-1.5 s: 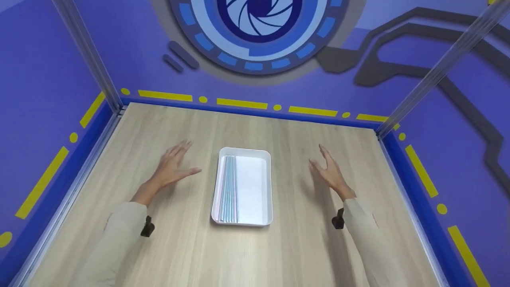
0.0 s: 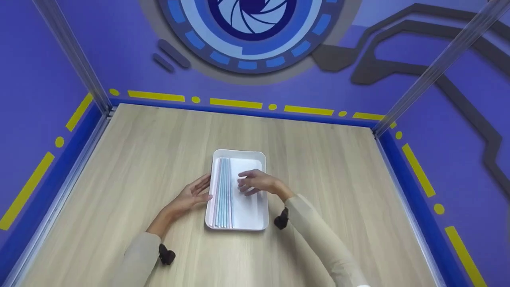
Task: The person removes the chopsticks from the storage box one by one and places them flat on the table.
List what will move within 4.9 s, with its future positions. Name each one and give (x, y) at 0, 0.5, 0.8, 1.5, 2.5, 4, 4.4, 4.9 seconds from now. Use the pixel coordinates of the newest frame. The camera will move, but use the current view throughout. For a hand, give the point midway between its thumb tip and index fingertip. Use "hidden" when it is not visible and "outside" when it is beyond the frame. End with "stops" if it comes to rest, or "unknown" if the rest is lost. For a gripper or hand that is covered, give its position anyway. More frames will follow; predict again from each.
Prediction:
pale green chopstick: (231, 192) (231, 192) (231, 191) (239, 190) (245, 187) (279, 188) (273, 195) (272, 195)
right hand: (242, 182) (234, 184) (234, 184) (240, 181) (246, 175) (280, 178) (275, 184) (273, 184)

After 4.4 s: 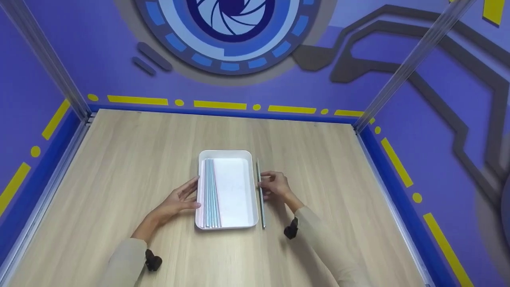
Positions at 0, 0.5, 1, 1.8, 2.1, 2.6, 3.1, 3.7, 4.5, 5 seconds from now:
pink chopstick: (217, 192) (217, 192) (217, 192) (217, 192) (217, 192) (217, 192) (217, 192) (224, 192) (225, 190) (230, 185)
right hand: (262, 183) (260, 183) (260, 183) (262, 167) (246, 165) (223, 186) (221, 188) (224, 187) (226, 183) (231, 180)

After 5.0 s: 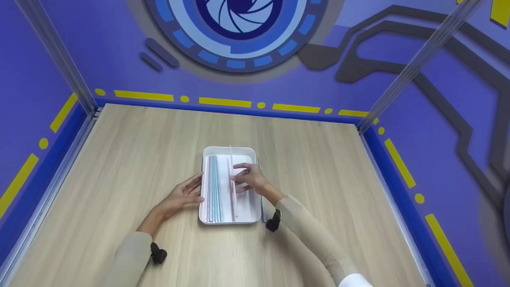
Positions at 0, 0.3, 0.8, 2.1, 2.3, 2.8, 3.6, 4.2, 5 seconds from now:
pink chopstick: (233, 181) (238, 181) (253, 178) (272, 188) stops
right hand: (235, 176) (239, 175) (255, 173) (273, 183) (272, 184) (271, 184) (254, 174) (223, 191) (227, 193)

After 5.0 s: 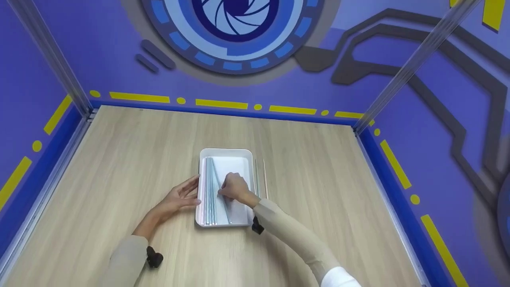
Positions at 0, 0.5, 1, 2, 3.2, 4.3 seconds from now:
light blue chopstick: (221, 190) (224, 182) (235, 180) (263, 176) (275, 190) (274, 190)
right hand: (224, 195) (228, 186) (238, 184) (265, 179) (277, 192) (274, 182)

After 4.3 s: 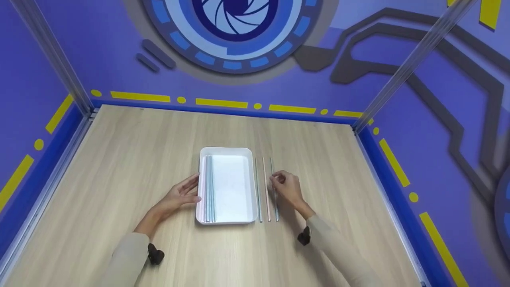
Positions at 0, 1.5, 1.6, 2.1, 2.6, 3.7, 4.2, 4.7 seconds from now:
pale green chopstick: (213, 188) (213, 189) (214, 188) (225, 186) (228, 185) (244, 181) (255, 180) (268, 180)
right hand: (274, 180) (217, 185) (217, 186) (225, 185) (228, 184) (246, 177) (256, 177) (269, 178)

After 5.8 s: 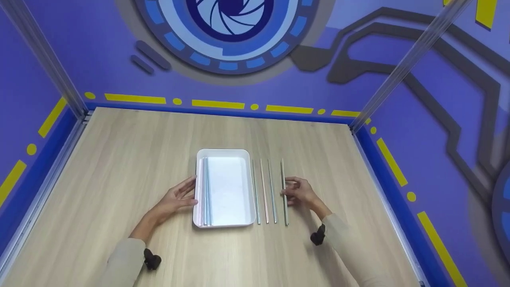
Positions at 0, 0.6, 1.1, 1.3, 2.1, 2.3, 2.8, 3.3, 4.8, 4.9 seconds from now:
pale blue-green chopstick: (209, 191) (209, 191) (209, 191) (209, 191) (209, 191) (209, 191) (209, 191) (209, 191) (228, 184) (229, 184)
right hand: (287, 189) (282, 188) (281, 187) (282, 187) (253, 171) (237, 172) (217, 184) (214, 186) (228, 180) (229, 180)

